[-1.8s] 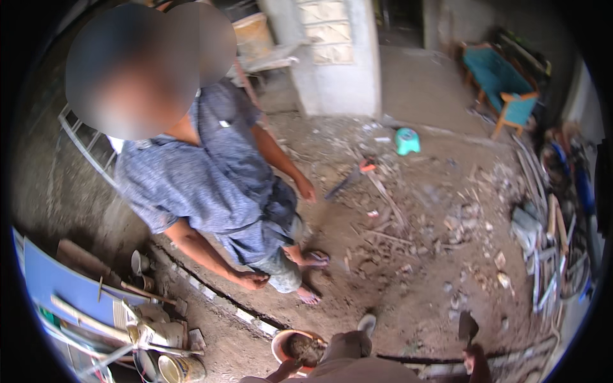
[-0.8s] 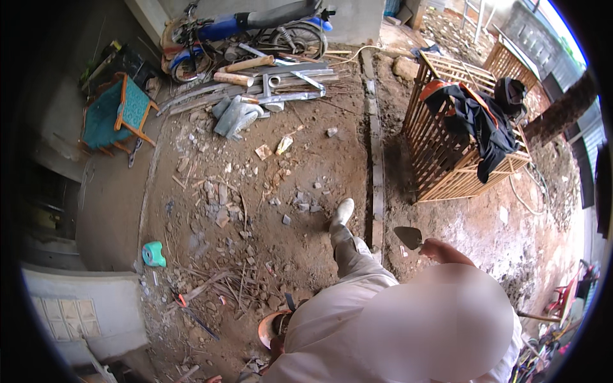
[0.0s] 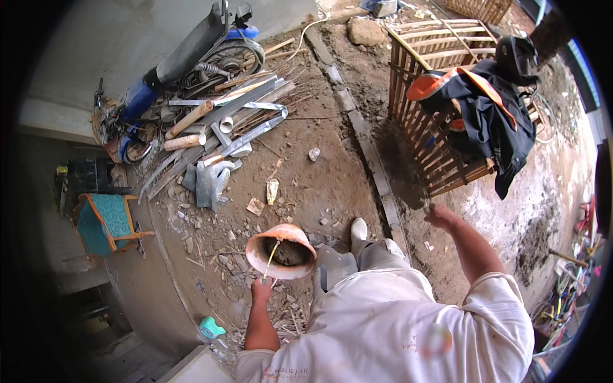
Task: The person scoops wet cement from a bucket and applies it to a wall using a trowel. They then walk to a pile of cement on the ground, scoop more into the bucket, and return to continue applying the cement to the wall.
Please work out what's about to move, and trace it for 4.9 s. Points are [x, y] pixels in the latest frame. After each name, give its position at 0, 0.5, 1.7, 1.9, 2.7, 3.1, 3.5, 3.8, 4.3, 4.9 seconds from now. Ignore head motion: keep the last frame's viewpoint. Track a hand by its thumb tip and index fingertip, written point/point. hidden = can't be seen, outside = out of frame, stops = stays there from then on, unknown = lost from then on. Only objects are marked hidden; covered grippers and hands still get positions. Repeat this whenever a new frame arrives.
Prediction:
orange plastic bucket with green grip: [281, 253] [270, 181] [323, 112] stops
metal masonry trowel: [415, 194] [437, 253] [343, 195] [333, 147] [320, 119] [324, 128] [354, 162] [360, 147] [362, 188] [354, 159]
small whitish-grey stone: [314, 154] [314, 154] [314, 154] [314, 154] [314, 154] [314, 154] [314, 154] [317, 157] [334, 154] [351, 133]
left hand: [271, 279]/[269, 280] [263, 184]/[259, 186] [316, 94]/[312, 96] [307, 87]/[303, 84] [307, 168]/[308, 167] [304, 169]/[300, 168] [314, 164]/[308, 151] [317, 167]/[314, 153] [330, 161]/[333, 149] [327, 169]/[327, 162]
right hand: [426, 219]/[430, 213] [424, 273]/[433, 269] [321, 209]/[334, 216] [327, 163]/[335, 166] [316, 126]/[321, 129] [324, 140]/[330, 139] [347, 171]/[354, 173] [354, 163]/[362, 162] [347, 198]/[356, 202] [346, 173]/[353, 175]

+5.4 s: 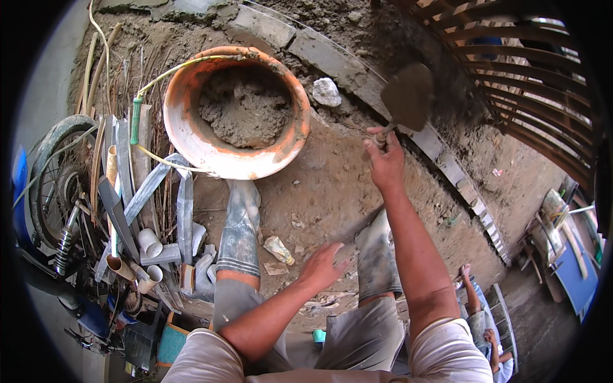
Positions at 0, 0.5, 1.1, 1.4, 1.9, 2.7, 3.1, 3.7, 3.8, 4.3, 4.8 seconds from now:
metal masonry trowel: [405, 101] [385, 92] [390, 102] [391, 85] [311, 127] [260, 144] [288, 150] outside outside outside [237, 8]
left hand: [348, 261]/[341, 244] [341, 261]/[334, 244] [334, 260]/[328, 243] [338, 258]/[332, 241] [344, 249]/[339, 232] [347, 240]/[342, 222] [353, 240]/[344, 216] [353, 254]/[356, 224] [351, 252]/[354, 221] [345, 238]/[349, 207] [341, 248]/[346, 220]
right hand: [365, 144]/[373, 131] [348, 103]/[357, 94] [337, 100]/[346, 92] [350, 105]/[359, 98] [345, 185]/[353, 163] [293, 168]/[295, 154] [338, 205]/[345, 173] [252, 14]/outside [248, 11]/outside outside [258, 23]/[267, 13]

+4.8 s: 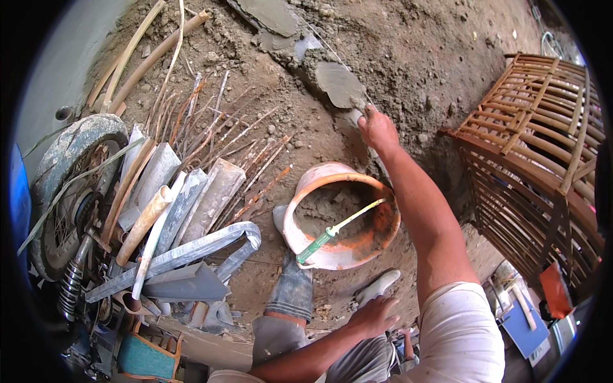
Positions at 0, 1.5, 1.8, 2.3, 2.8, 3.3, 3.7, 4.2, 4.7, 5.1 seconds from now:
metal masonry trowel: [343, 88] [338, 76] [349, 106] [362, 126] [385, 245] [346, 208] [360, 234] [399, 137] [350, 62] [329, 79]
right hand: [361, 122]/[367, 110] [351, 114]/[358, 101] [370, 140]/[374, 126] [386, 161]/[389, 151] [402, 293]/[411, 277] [351, 237]/[358, 227] [380, 270]/[383, 257] [429, 194]/[429, 173] [369, 112]/[377, 100] [349, 114]/[357, 106]

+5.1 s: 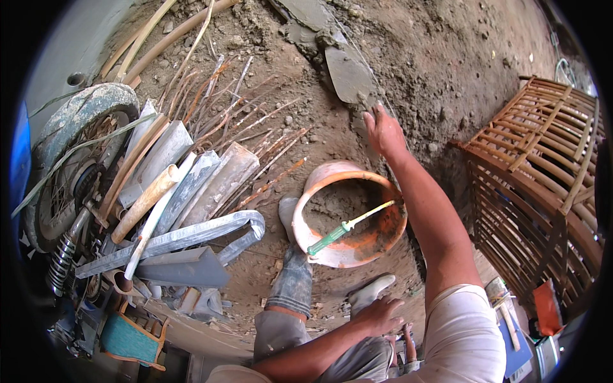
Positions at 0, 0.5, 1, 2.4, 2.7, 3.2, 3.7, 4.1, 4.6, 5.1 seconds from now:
metal masonry trowel: [351, 79] [349, 82] [349, 79] [380, 52] [346, 9] [391, 114] [360, 62] [324, 82] [327, 77] [430, 132]
right hand: [368, 115]/[376, 108] [364, 121]/[373, 112] [358, 111]/[370, 104] [384, 103]/[392, 89] [350, 40]/[356, 40] [396, 143]/[400, 134] [361, 98]/[363, 99] [342, 120]/[350, 107] [351, 112]/[360, 96] [432, 193]/[440, 181]

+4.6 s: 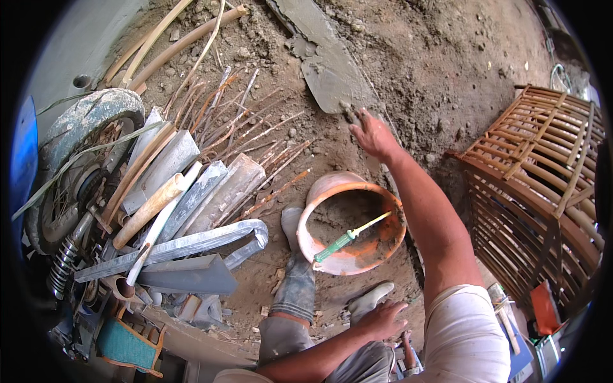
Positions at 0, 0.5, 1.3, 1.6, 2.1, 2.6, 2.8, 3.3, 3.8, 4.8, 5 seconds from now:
metal masonry trowel: [329, 91] [427, 144] [352, 224] [347, 228] [410, 244] [402, 139] [409, 164] [380, 151] [382, 145] [377, 131] [377, 144]
left hand: [405, 323]/[404, 304] [398, 317]/[397, 299] [386, 325]/[385, 312] [385, 330]/[384, 314] [387, 329]/[385, 314] [386, 328]/[384, 314] [386, 329]/[385, 314] [382, 331]/[381, 315] [385, 329]/[383, 314] stops
right hand: [352, 125]/[360, 109] [428, 202]/[436, 190] [357, 251]/[361, 243] [362, 256]/[363, 243] [418, 288]/[421, 272] [399, 182]/[408, 171] [410, 206]/[415, 196] [388, 186]/[393, 178] [391, 179]/[397, 170] [385, 163]/[390, 152] [389, 180]/[394, 170]

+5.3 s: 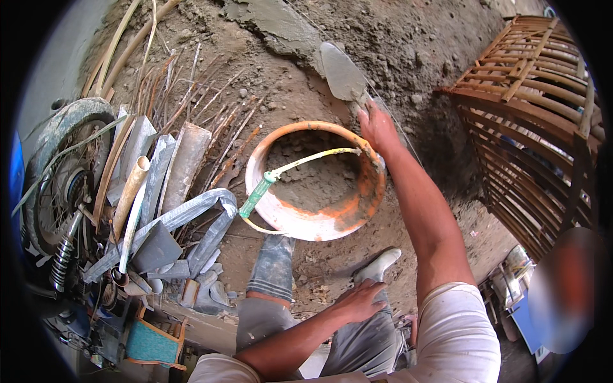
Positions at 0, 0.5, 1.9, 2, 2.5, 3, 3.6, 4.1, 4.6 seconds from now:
metal masonry trowel: [344, 76] [335, 72] [373, 54] [345, 46] [385, 117] [397, 95] [366, 186] [329, 188] [343, 211]
left hand: [383, 304]/[384, 284] [384, 304]/[383, 285] [381, 302]/[381, 284] [380, 300]/[380, 281] [383, 299]/[383, 280] [380, 301]/[380, 282] [380, 305]/[381, 283] [379, 311]/[380, 290] [374, 309]/[374, 292]
right hand: [360, 112]/[368, 102] [356, 109]/[362, 97] [385, 105]/[388, 91] [367, 85]/[366, 74] [396, 158]/[399, 143] [400, 142]/[409, 126] [380, 231]/[384, 219] [342, 220]/[349, 216] [371, 251]/[367, 235]

